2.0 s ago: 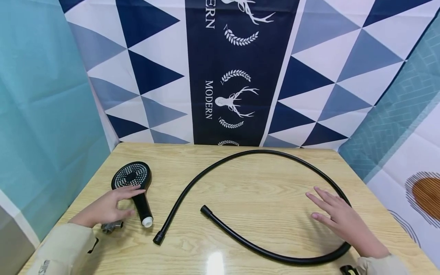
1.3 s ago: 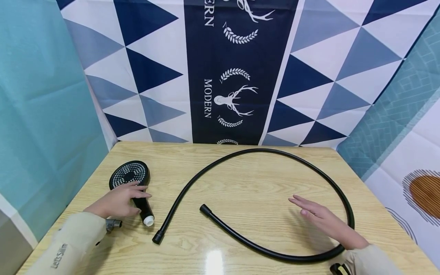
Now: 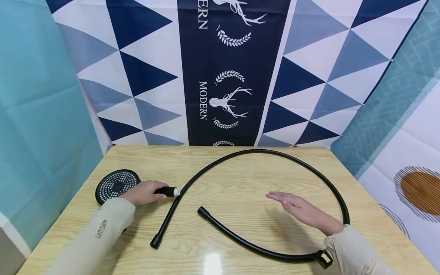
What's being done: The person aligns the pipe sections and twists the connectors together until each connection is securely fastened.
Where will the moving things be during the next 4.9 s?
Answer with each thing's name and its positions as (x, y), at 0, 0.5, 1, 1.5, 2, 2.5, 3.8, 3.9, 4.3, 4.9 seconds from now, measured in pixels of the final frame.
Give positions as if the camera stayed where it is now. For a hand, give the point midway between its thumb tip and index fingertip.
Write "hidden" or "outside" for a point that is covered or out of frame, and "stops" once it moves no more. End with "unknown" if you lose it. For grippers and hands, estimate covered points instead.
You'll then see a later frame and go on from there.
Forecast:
black handheld shower head: (127, 188) (126, 188) (124, 189) (110, 183) (105, 179) (106, 179) (93, 179) (87, 179) (84, 176) (105, 171)
left hand: (175, 193) (176, 188) (176, 186) (170, 178) (170, 178) (170, 178) (163, 180) (159, 177) (156, 175) (176, 177)
right hand: (280, 197) (274, 195) (244, 200) (224, 205) (187, 226) (167, 238) (171, 228) (173, 224) (192, 189) (217, 189)

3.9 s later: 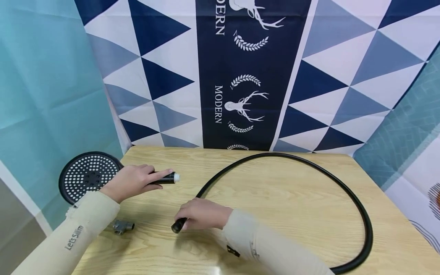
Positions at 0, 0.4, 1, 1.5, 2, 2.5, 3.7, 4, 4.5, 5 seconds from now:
black handheld shower head: (107, 179) (104, 176) (123, 173) (121, 170) (119, 165) (127, 161) (127, 162) (127, 161) (125, 164) (122, 165)
black flexible shower hose: (337, 180) (339, 181) (348, 183) (346, 182) (349, 185) stops
left hand: (173, 179) (171, 177) (190, 181) (188, 182) (190, 179) (197, 177) (198, 185) (197, 184) (194, 189) (193, 193)
right hand: (186, 226) (205, 193) (230, 194) (218, 194) (221, 183) (223, 182) (213, 194) (214, 194) (209, 199) (208, 202)

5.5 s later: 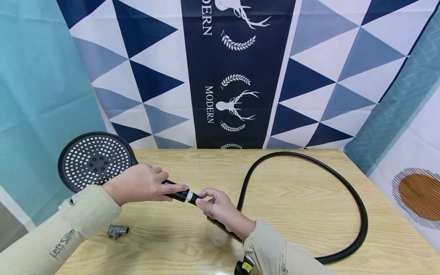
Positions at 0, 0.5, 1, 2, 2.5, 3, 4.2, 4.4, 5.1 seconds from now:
black flexible shower hose: (342, 179) (343, 181) (345, 183) (347, 185) (351, 186) stops

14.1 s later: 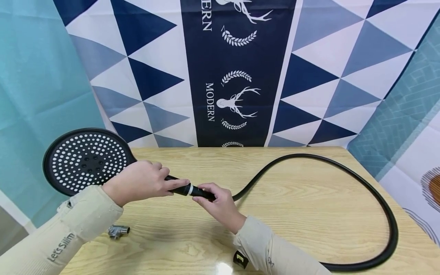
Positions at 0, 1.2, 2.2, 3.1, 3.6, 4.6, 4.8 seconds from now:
black handheld shower head: (107, 167) (102, 164) (89, 167) (96, 166) (102, 165) stops
left hand: (185, 187) (184, 179) (177, 182) (178, 186) (181, 185) stops
right hand: (203, 194) (209, 187) (203, 188) (197, 193) (200, 191) (200, 194) (199, 196)

